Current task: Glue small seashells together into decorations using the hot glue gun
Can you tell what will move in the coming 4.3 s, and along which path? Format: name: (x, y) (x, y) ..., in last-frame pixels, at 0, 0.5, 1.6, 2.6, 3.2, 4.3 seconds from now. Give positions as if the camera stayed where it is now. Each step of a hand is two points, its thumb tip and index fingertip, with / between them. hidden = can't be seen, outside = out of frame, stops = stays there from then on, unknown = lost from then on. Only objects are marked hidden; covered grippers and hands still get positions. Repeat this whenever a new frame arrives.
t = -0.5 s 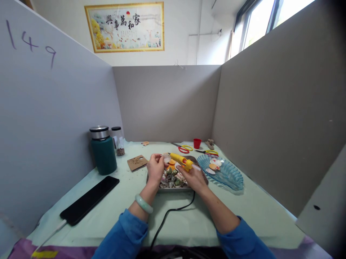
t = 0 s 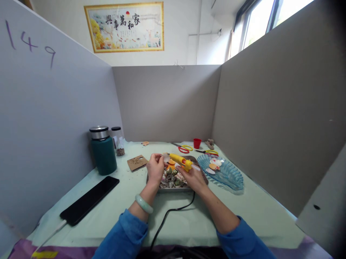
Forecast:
yellow hot glue gun: (181, 161) (181, 161) (188, 158) stops
white and pink seashell decoration: (166, 159) (166, 159) (176, 165) stops
left hand: (163, 156)/(162, 156) (163, 156)/(162, 156) (175, 160)/(171, 160) (178, 164)/(174, 163) (178, 164)/(173, 163) (176, 160)/(175, 163)
right hand: (177, 166)/(177, 162) (178, 166)/(176, 162) (183, 162)/(184, 161) stops

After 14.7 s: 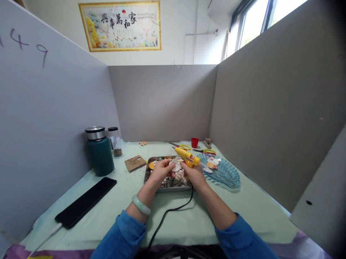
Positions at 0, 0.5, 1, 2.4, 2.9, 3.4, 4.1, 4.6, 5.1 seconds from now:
left hand: (178, 164)/(176, 165) (177, 162)/(176, 165) (177, 161)/(176, 161) (177, 163)/(176, 163) (175, 160)/(174, 162) (173, 160)/(173, 160) (174, 160)/(174, 159) (176, 163)/(173, 160) (171, 161)/(169, 159)

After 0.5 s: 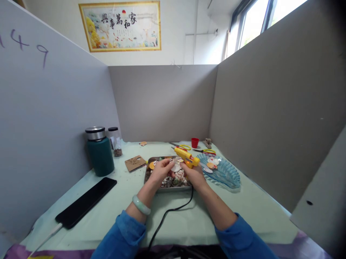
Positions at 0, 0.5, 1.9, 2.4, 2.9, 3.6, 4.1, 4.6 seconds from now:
left hand: (177, 162)/(176, 165) (177, 161)/(176, 161) (177, 163)/(176, 163) (175, 160)/(174, 162) (173, 160)/(173, 160) (174, 160)/(174, 159) (176, 163)/(173, 160) (171, 161)/(169, 159)

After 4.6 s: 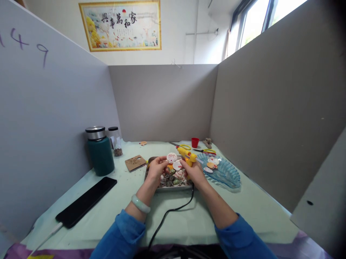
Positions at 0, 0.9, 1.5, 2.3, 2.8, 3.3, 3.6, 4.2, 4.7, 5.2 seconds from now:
yellow hot glue gun: (185, 159) (176, 169) stops
left hand: (172, 161)/(169, 158) (172, 159)/(170, 157) (173, 159)/(173, 162) (167, 153)/(168, 160) (171, 158)/(170, 158) (171, 159)/(171, 160) (173, 161)/(174, 159) (171, 161)/(173, 163) (170, 158)/(173, 160) (161, 155)/(165, 159)

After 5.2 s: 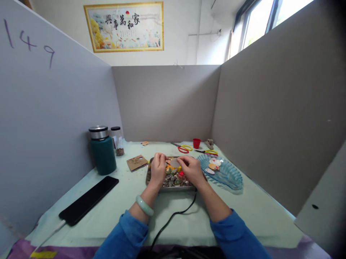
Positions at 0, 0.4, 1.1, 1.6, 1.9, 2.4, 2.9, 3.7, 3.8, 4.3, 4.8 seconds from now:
left hand: (163, 155)/(166, 159) (170, 156)/(169, 159) (173, 159)/(172, 161) (174, 160)/(173, 162) (174, 159)/(174, 161) (174, 160)/(174, 161) (174, 159)/(172, 156) (176, 161)/(175, 158) (176, 160)/(174, 157) (170, 154)/(173, 160) (176, 161)/(175, 159)

